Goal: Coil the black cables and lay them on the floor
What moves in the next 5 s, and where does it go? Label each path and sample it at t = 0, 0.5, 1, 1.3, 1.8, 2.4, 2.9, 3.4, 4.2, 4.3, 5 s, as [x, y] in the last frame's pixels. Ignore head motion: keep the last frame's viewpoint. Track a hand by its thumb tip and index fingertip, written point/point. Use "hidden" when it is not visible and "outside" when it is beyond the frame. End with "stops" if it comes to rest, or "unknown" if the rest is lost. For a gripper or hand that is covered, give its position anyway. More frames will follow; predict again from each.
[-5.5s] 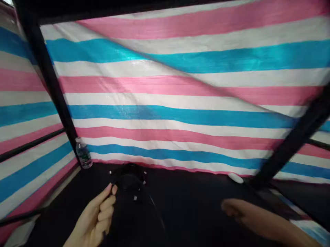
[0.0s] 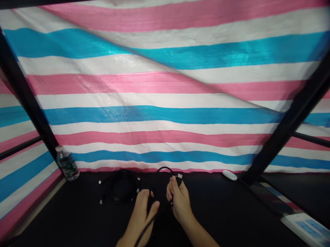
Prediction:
black cable: [162, 187] [170, 182] [185, 183] [203, 182] [145, 203] [187, 182] [162, 196] [168, 195] [158, 206] [164, 194] [157, 193]
left hand: [156, 202]/[156, 197] [128, 203]/[135, 226] [96, 183]/[94, 196] [101, 180]/[97, 189] [136, 187]/[142, 189] [149, 233]/[155, 213] [144, 192]/[151, 189] [153, 210]/[164, 199] [146, 199]/[149, 192] [144, 194]/[148, 193] [131, 183]/[138, 185]
right hand: [173, 176]/[172, 188] [190, 173]/[187, 182] [188, 171]/[187, 176] [198, 169]/[194, 172] [152, 225]/[153, 229] [201, 169]/[199, 181] [174, 191]/[171, 192] [180, 180]/[179, 180] [163, 197]/[164, 205] [174, 181]/[174, 188] [168, 182]/[170, 192]

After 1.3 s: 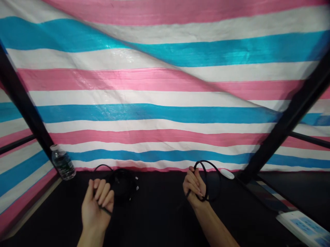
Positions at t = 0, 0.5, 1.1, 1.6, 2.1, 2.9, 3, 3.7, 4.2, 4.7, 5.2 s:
black cable: [202, 182] [143, 204] [186, 182] [160, 196] [167, 195] [156, 207] [162, 193] [155, 193] [154, 208] [154, 197] [135, 194]
left hand: [98, 181]/[93, 190] [134, 187]/[140, 190] [147, 235]/[153, 214] [142, 193]/[149, 188] [152, 211]/[162, 199] [144, 199]/[147, 192] [142, 194]/[146, 193] [128, 183]/[136, 185] [154, 201]/[152, 211] unknown
right hand: [197, 168]/[192, 171] [150, 226]/[151, 230] [199, 168]/[197, 180] [172, 191]/[170, 192] [178, 179]/[177, 180] [161, 197]/[162, 205] [173, 181]/[172, 187] [167, 181]/[168, 191] [158, 197]/[156, 198] [159, 186]/[160, 195] [142, 184]/[144, 176]

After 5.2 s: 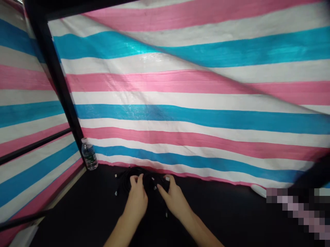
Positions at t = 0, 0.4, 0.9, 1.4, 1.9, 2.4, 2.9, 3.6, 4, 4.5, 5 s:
black cable: [152, 192] [137, 181] [139, 185] hidden hidden hidden hidden hidden hidden hidden hidden
bundle of coiled black cables: [131, 180] [131, 180] [131, 180] [138, 184] [137, 181] [138, 182] [138, 181] [137, 178] stops
left hand: [141, 186]/[142, 173] [127, 176]/[127, 172] [132, 172]/[124, 165] [132, 178]/[133, 171] [131, 167]/[129, 167] [137, 169]/[140, 166] [136, 164]/[130, 164] [150, 189]/[147, 183] [147, 183]/[146, 175] [150, 184]/[147, 183] [150, 180]/[144, 172]
right hand: [159, 184]/[161, 177] [144, 173]/[146, 166] [151, 171]/[153, 164] [175, 194]/[174, 190] [175, 193]/[174, 190] [174, 194]/[173, 191] stops

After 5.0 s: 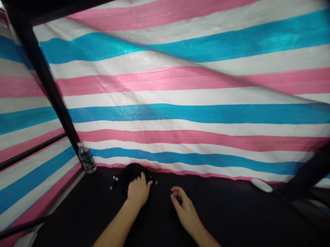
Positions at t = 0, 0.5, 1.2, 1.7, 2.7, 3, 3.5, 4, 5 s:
bundle of coiled black cables: [133, 178] [134, 181] [134, 181] [135, 182] [165, 195] [172, 195] [200, 194] [207, 195] [208, 195]
left hand: [149, 181]/[142, 173] [163, 202]/[166, 193] [167, 221]/[172, 214] [138, 203]/[141, 182] [156, 219]/[166, 210] [156, 213]/[164, 198] [156, 205]/[162, 195] [155, 205]/[162, 196] [157, 208]/[164, 201]
right hand: [172, 194]/[171, 192] [171, 196]/[169, 194] [167, 207]/[167, 213] [166, 204]/[166, 210] [167, 220]/[159, 204] [172, 215]/[170, 210] [193, 203]/[194, 201] [206, 210]/[205, 206] [201, 188]/[201, 191]

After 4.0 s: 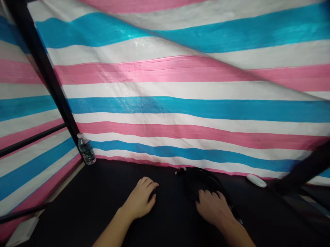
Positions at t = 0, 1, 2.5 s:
left hand: [154, 196]/[161, 188] [155, 198]/[162, 192] [157, 202]/[164, 196]
right hand: [201, 202]/[201, 198] [198, 181]/[198, 184] [200, 183]/[199, 187]

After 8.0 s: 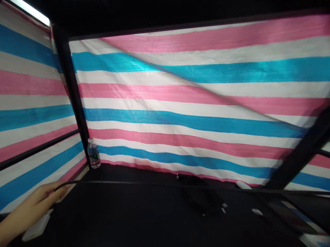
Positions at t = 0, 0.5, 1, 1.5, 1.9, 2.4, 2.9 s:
black cable: hidden [175, 164] [160, 165] [150, 190] [155, 198] [156, 198] [158, 199]

